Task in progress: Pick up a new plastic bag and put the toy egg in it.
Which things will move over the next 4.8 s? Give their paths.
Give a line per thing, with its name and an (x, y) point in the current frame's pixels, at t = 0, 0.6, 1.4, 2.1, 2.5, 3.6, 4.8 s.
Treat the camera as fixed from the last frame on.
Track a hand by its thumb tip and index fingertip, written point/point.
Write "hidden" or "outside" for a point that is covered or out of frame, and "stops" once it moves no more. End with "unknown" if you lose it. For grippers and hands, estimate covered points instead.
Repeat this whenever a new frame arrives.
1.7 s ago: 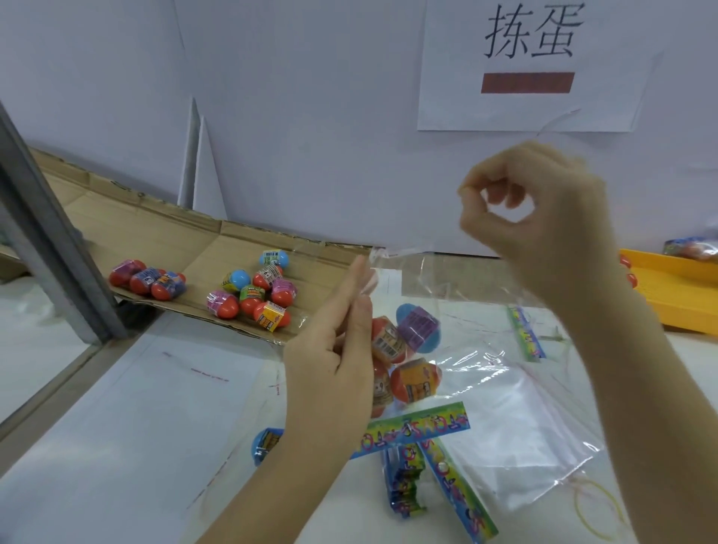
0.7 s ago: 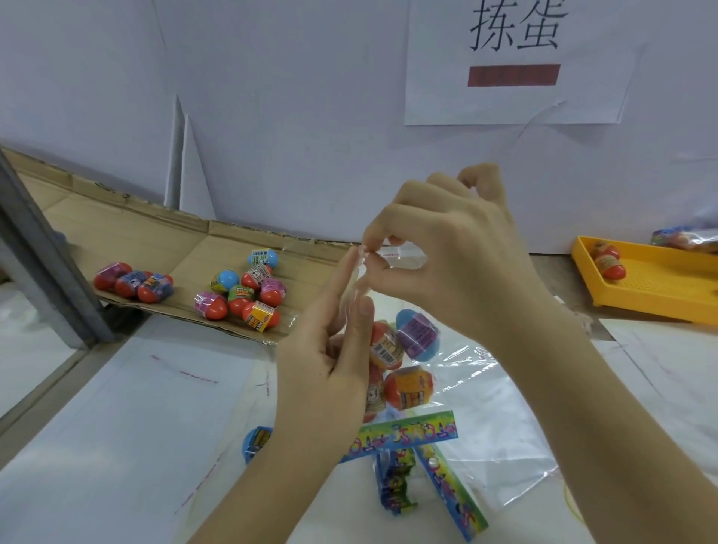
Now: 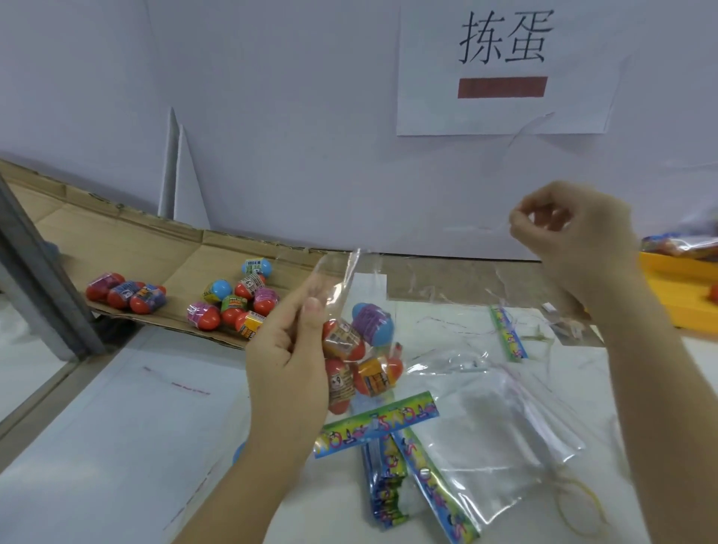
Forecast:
clear bag filled with four toy eggs: (361, 357) (364, 360) (373, 375) (413, 394) (466, 384) (467, 408) (476, 403)
left hand: (311, 298)/(321, 267) (317, 303)/(319, 269) (333, 310)/(336, 277) (383, 331)/(390, 311) (437, 320)/(453, 312) (426, 356)/(440, 341) (472, 403)/(451, 355)
right hand: (512, 213)/(517, 212) (527, 333)/(490, 291) (558, 303)/(535, 258) (486, 368)/(463, 311) (498, 331)/(481, 330) (528, 366)/(512, 344) (534, 344)/(529, 296)

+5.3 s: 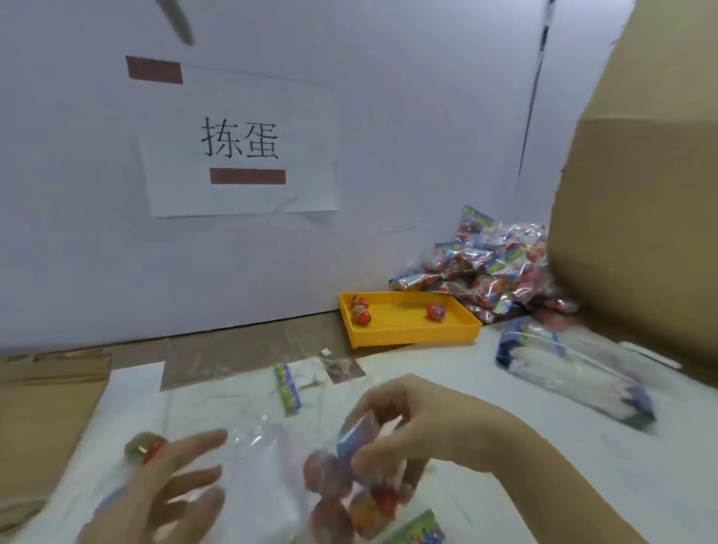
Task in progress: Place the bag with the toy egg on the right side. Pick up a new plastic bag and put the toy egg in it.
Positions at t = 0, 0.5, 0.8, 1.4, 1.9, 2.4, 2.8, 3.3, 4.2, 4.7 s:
clear plastic bag with colorful header: hidden hidden hidden (203, 491) (193, 507) (191, 517) (190, 460) (44, 456) (120, 442) (91, 437)
red toy egg with green label: (146, 449) (146, 449) (146, 449) (146, 449) (146, 449) (146, 449) (146, 449) (138, 451) (75, 406) (67, 426)
right hand: (338, 457)/(330, 437) (324, 423)/(328, 357) (245, 504)/(227, 475) (235, 435)/(231, 397) (246, 427)/(243, 377) (206, 415)/(220, 369) (225, 408)/(219, 384) (140, 441)/(141, 405) (67, 402)/(45, 364) (57, 426)/(52, 415)

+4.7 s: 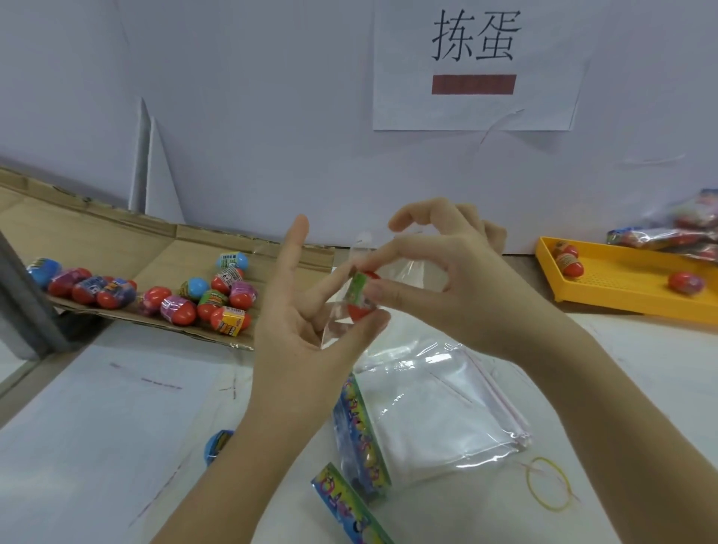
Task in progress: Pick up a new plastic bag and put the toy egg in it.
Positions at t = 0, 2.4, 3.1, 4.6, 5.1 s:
clear plastic bag with colorful header: (381, 308) (297, 275) (358, 305) (334, 277) (278, 264)
red toy egg with green label: (361, 294) (290, 298) (341, 330) (335, 317) (282, 292)
red toy egg with orange label: (229, 321) (359, 259) (385, 230) (358, 269) (316, 265)
left hand: (390, 318)/(307, 217) (349, 297)/(281, 220) (377, 345)/(361, 249) (353, 275)/(354, 267) (322, 278)/(318, 263)
right hand: (365, 291)/(350, 282) (329, 244)/(351, 242) (380, 244)/(369, 215) (338, 285)/(343, 262) (345, 251)/(393, 197)

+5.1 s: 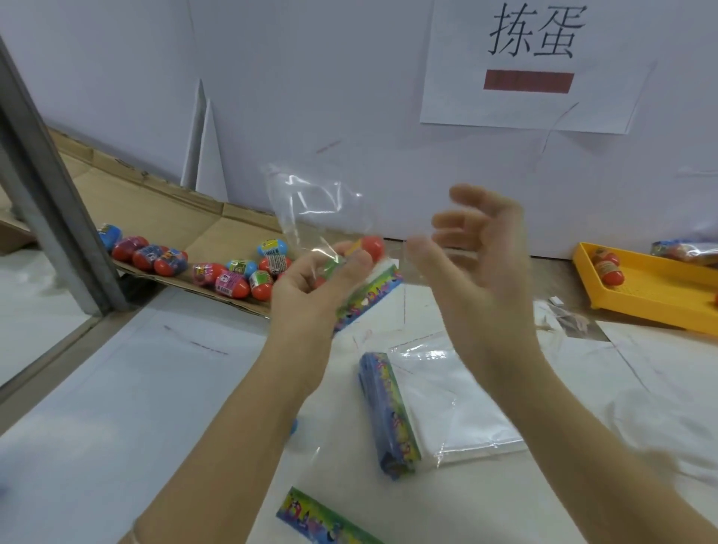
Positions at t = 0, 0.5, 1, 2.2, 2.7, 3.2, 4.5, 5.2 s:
clear plastic bag with colorful header: (334, 245) (276, 223) (296, 224) (428, 302) (367, 261) (375, 264) (412, 278) (398, 300)
spare clear plastic bag with colorful header: (342, 471) (455, 401) (469, 392) hidden hidden hidden hidden hidden
red toy egg with green label: (331, 273) (312, 262) (295, 253) hidden (357, 302) hidden hidden (378, 334)
red toy egg with orange label: (367, 249) (308, 228) (327, 232) (450, 327) (398, 272) (403, 282) (429, 307) (421, 325)
blue toy egg: (292, 426) (292, 426) (276, 410) (424, 286) (333, 246) (351, 262) (391, 280) (377, 290)
red toy egg with purple label: (290, 279) (290, 279) (290, 279) (290, 279) (290, 279) hidden (422, 261) (410, 282)
left hand: (377, 261)/(369, 247) (314, 233)/(289, 219) (339, 239)/(310, 201) (451, 321)/(433, 232) (397, 257)/(385, 239) (403, 275)/(375, 230) (437, 310)/(409, 237) (357, 251)/(367, 226)
right hand: (404, 237)/(455, 188) (402, 423)/(409, 379) (270, 457)/(274, 428) (431, 241)/(417, 263) unknown

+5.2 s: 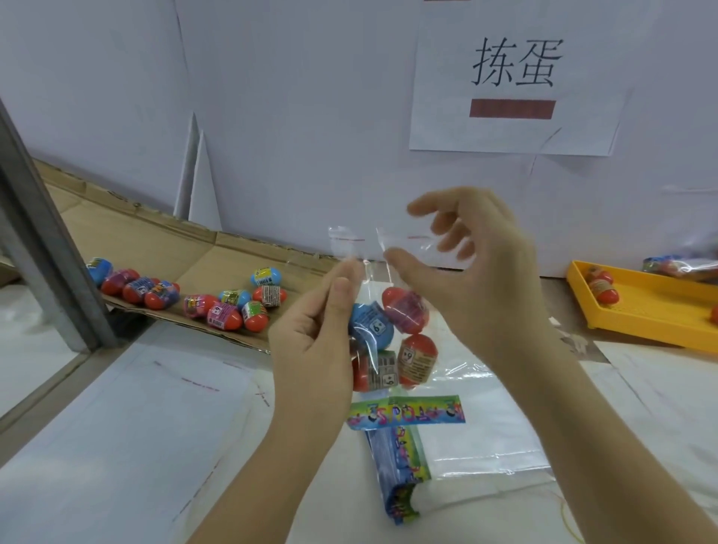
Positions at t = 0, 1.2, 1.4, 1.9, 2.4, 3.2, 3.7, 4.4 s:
clear plastic bag with colorful header: (393, 334) (378, 341) (366, 339) (384, 349) (388, 342) (430, 346) (435, 354) (443, 366)
red toy egg with green label: (372, 370) (361, 370) (352, 366) (367, 376) (372, 373) (410, 378) (406, 385) (414, 388)
red toy egg with orange label: (416, 360) (398, 360) (385, 355) (400, 367) (409, 360) (457, 365) (458, 374) (469, 381)
blue toy egg: (370, 326) (359, 329) (347, 328) (366, 336) (369, 334) (404, 334) (405, 335) (408, 339)
red toy egg with purple label: (405, 310) (390, 310) (374, 309) (392, 320) (395, 310) (434, 311) (434, 316) (440, 316)
left hand: (349, 286)/(358, 258) (330, 287)/(345, 259) (316, 284)/(326, 257) (338, 290)/(349, 261) (335, 292)/(347, 267) (367, 296)/(385, 268) (384, 310)/(400, 278) (378, 323)/(381, 332)
right hand: (381, 252)/(401, 218) (519, 280)/(528, 293) (554, 316)/(537, 325) (509, 288)/(488, 258) (515, 262)/(480, 279) (460, 294)/(448, 300) (475, 309)/(455, 297) (478, 305)/(489, 314)

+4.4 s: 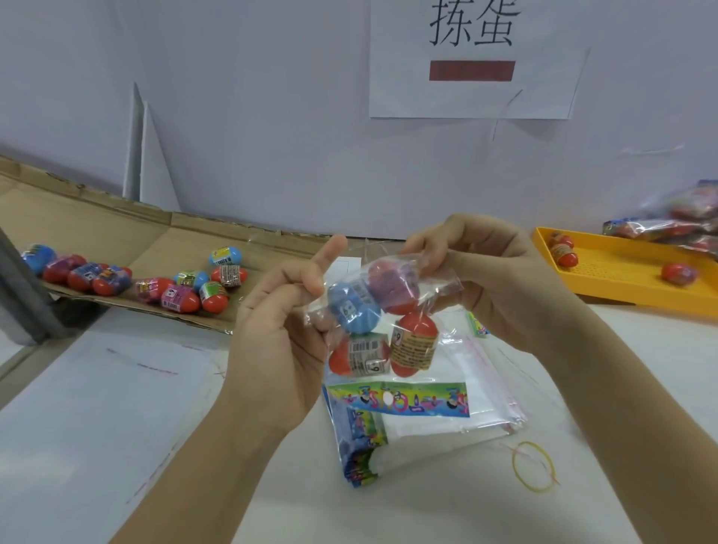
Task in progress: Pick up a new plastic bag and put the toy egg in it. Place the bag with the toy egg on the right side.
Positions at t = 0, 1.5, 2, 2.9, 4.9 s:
clear plastic bag with colorful header: (387, 331) outside hidden hidden hidden
clear plastic bag with colorful header: hidden hidden (428, 393) (453, 483) (314, 278)
left hand: (323, 292)/(321, 300) (438, 393)/(400, 329) (419, 362)/(412, 336) (400, 360)/(396, 369) (291, 293)/(307, 283)
right hand: (424, 269)/(430, 275) outside (442, 374)/(458, 334) (406, 416)/(424, 401) (320, 243)/(315, 238)

